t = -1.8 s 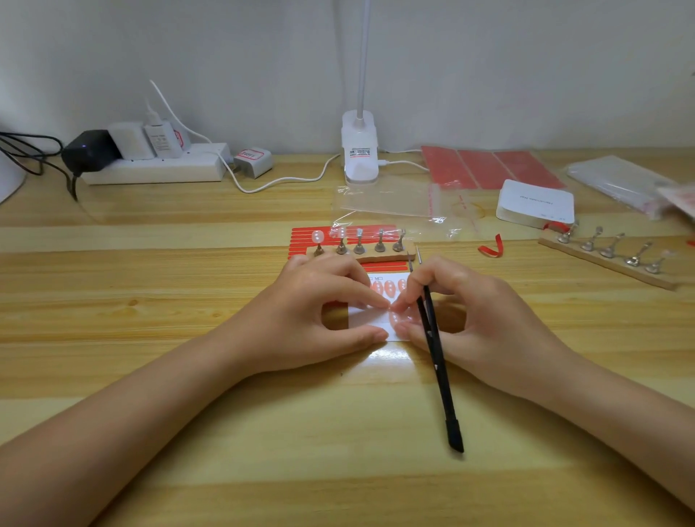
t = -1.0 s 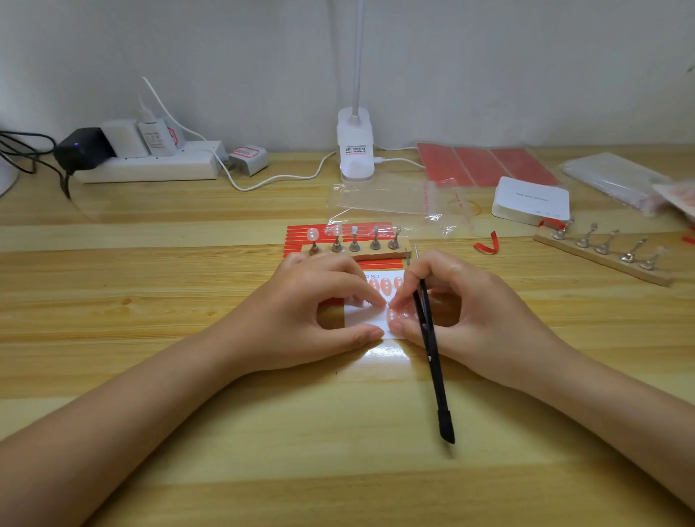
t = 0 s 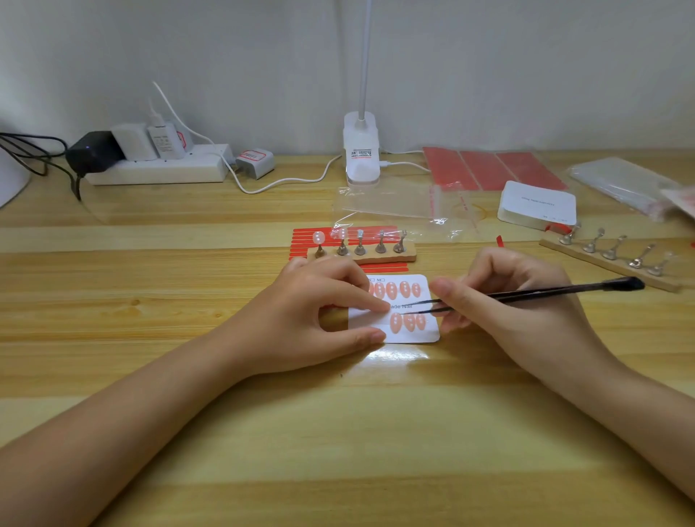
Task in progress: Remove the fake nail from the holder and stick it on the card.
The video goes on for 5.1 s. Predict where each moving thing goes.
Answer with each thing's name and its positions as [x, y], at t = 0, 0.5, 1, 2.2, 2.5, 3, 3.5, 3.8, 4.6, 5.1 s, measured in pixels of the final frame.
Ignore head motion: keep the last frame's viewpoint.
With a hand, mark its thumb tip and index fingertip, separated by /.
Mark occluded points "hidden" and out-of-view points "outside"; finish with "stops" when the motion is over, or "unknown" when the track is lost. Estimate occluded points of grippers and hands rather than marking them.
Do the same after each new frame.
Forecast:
black tweezers: [521, 294] [522, 303] [523, 306] [536, 293] [527, 289] [424, 273] [427, 268] [429, 261] [440, 249] [487, 221]
pink fake nail: [342, 233] [342, 233] [342, 233] [342, 233] [342, 233] [342, 233] [342, 233] [342, 231] [355, 219] [386, 184]
left hand: [389, 334]/[396, 308] [389, 332]/[396, 306] [388, 334]/[393, 308] [344, 246]/[346, 204] [348, 250]/[343, 244] [348, 250]/[348, 246] [349, 248]/[347, 247] [349, 250]/[345, 251] [350, 250]/[346, 249] [340, 246]/[352, 225]
right hand: [439, 289]/[459, 308] [431, 290]/[455, 319] [431, 288]/[455, 319] [456, 268]/[441, 261] [436, 268]/[467, 261] [353, 257]/[387, 256] [362, 247]/[390, 252] [362, 241]/[394, 249] [381, 220]/[403, 233] [417, 183]/[446, 197]

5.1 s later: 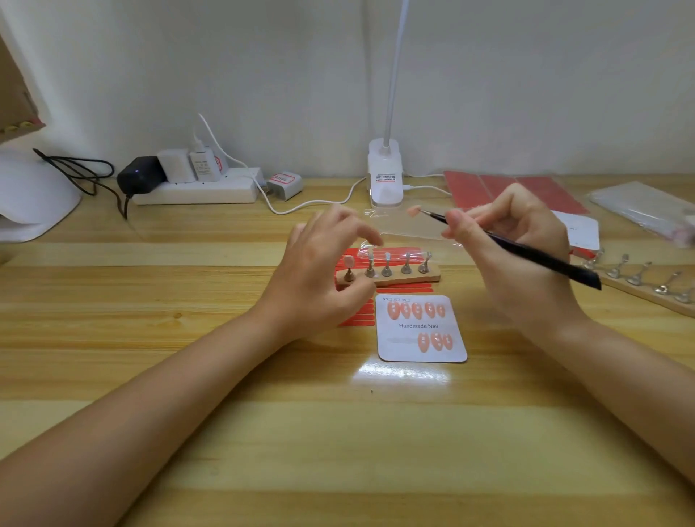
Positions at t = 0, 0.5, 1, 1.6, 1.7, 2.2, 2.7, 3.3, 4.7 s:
black tweezers: [513, 248] [541, 358] [528, 386] [523, 400] [521, 407] [528, 373] [528, 387] [498, 293] [439, 236]
pink fake nail: [414, 211] [418, 308] [412, 336] stops
left hand: [371, 268]/[381, 248] [407, 353]/[410, 330] [409, 352]/[413, 327] [410, 353]/[412, 326] [410, 353]/[412, 326] [410, 353]/[412, 326] [395, 290]/[382, 275] [355, 276]/[353, 269] [352, 272]/[353, 270]
right hand: [445, 211]/[473, 224] [460, 321]/[486, 338] [444, 336]/[474, 354] [444, 342]/[478, 362] [440, 346]/[478, 367] [441, 332]/[478, 352] [442, 327]/[468, 353] [416, 265]/[437, 268] [370, 232]/[400, 238]

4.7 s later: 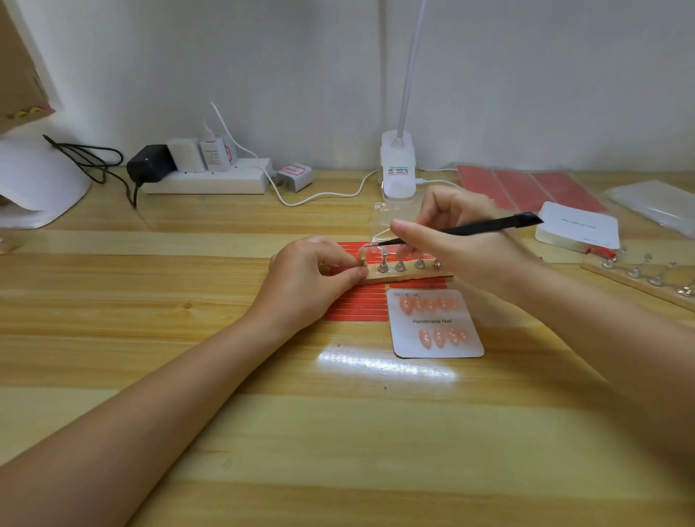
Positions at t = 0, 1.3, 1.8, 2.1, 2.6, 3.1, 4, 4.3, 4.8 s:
black tweezers: [458, 230] [525, 387] [529, 393] [527, 392] [524, 391] [566, 381] [526, 347] [522, 340] [522, 347]
white nail display card: [433, 323] [432, 321] [432, 321] [432, 321] [432, 321] [432, 322] [447, 366] [445, 362] [429, 369]
large pink fake nail: [365, 251] [412, 332] [410, 335] [410, 335] [409, 335] [407, 340] [407, 340] [408, 333] [410, 330]
left hand: [365, 266]/[366, 264] [418, 348]/[411, 327] [415, 349]/[412, 325] [413, 350]/[412, 324] [417, 352]/[413, 328] [418, 353]/[416, 328] [393, 320]/[402, 315] [414, 349]/[409, 335] [407, 337]/[415, 324]
right hand: [387, 225]/[417, 232] [442, 331]/[474, 347] [443, 343]/[478, 360] unknown

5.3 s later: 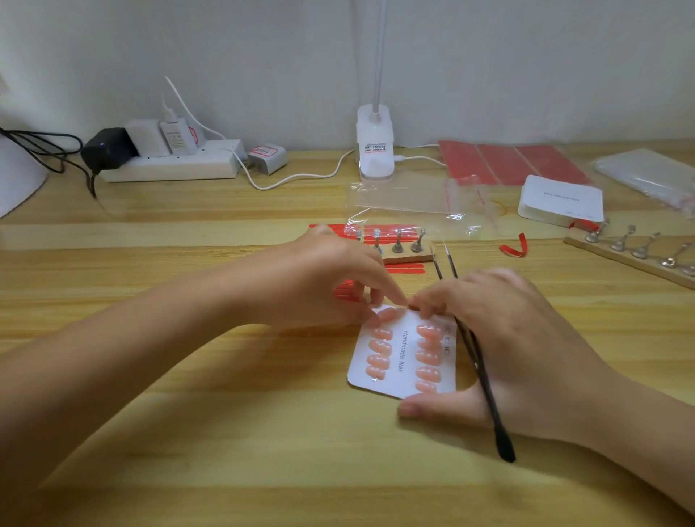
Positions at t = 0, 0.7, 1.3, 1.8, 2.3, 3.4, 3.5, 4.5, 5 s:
black tweezers: [474, 350] [493, 338] [484, 332] [484, 326] [484, 325] [491, 322] [498, 315] [591, 276] [526, 306]
white nail display card: [404, 351] [409, 356] [393, 309] [395, 307] [394, 308] [395, 307] [398, 302] [415, 311] [413, 336]
large pink fake nail: [386, 316] [373, 328] [358, 320] [361, 317] [369, 322] [368, 321] [371, 316] [377, 313] [377, 313]
left hand: [380, 321]/[410, 304] [377, 333]/[388, 318] [372, 332]/[367, 313] [371, 324]/[363, 321] [373, 332]/[375, 321] [377, 342]/[355, 302] [389, 323]/[345, 309] [374, 316]/[401, 294] [368, 320]/[406, 298]
right hand: [399, 413]/[415, 324] [419, 380]/[396, 342] [408, 369]/[419, 304] [413, 350]/[422, 299] [415, 347]/[424, 302] [409, 353]/[423, 293] [409, 353]/[430, 285] [598, 209]/[481, 222] [440, 304]/[436, 299]

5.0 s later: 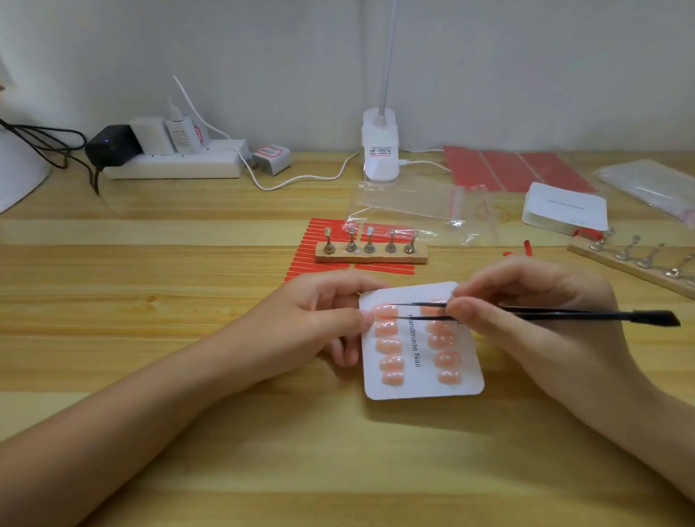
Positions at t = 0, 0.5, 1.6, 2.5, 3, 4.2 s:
black tweezers: [536, 314] [533, 300] [526, 310] [522, 297] [524, 302] [523, 292]
white nail display card: [419, 341] [416, 344] [415, 359] [419, 334] stops
pink fake nail: [387, 328] [387, 328] [387, 328] [387, 328] [387, 328] [395, 310]
left hand: [373, 324]/[413, 303] [370, 321]/[410, 294] [371, 327]/[410, 306] [376, 313]/[412, 284] stops
right hand: [449, 310]/[443, 305] [472, 275]/[475, 307] [446, 291]/[463, 310] [466, 274]/[470, 306] [458, 289]/[469, 306] [473, 264]/[486, 298]

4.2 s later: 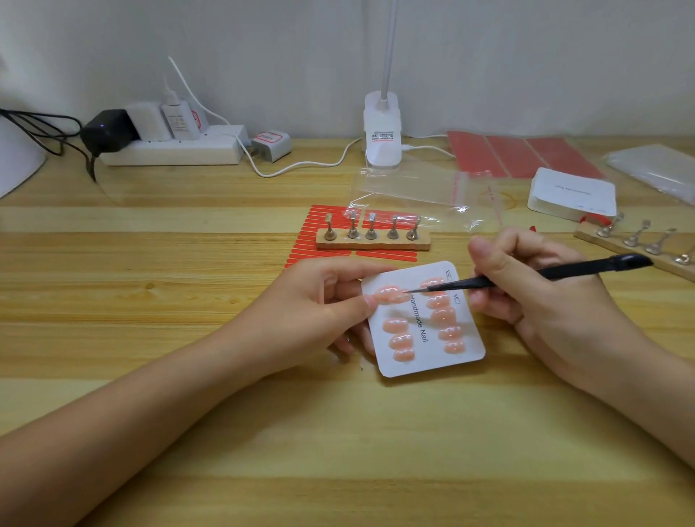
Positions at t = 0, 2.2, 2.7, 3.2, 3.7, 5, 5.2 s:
black tweezers: [530, 276] hidden hidden [513, 379] [512, 373] [541, 295] [551, 294]
white nail display card: [421, 319] [414, 309] [413, 306] [414, 306] [420, 312] [418, 306] [424, 307]
left hand: [376, 303]/[414, 273] [375, 299]/[404, 271] [380, 294]/[406, 271] [379, 293]/[404, 268] [377, 300]/[412, 274] [371, 286]/[400, 232] [383, 299]/[393, 232]

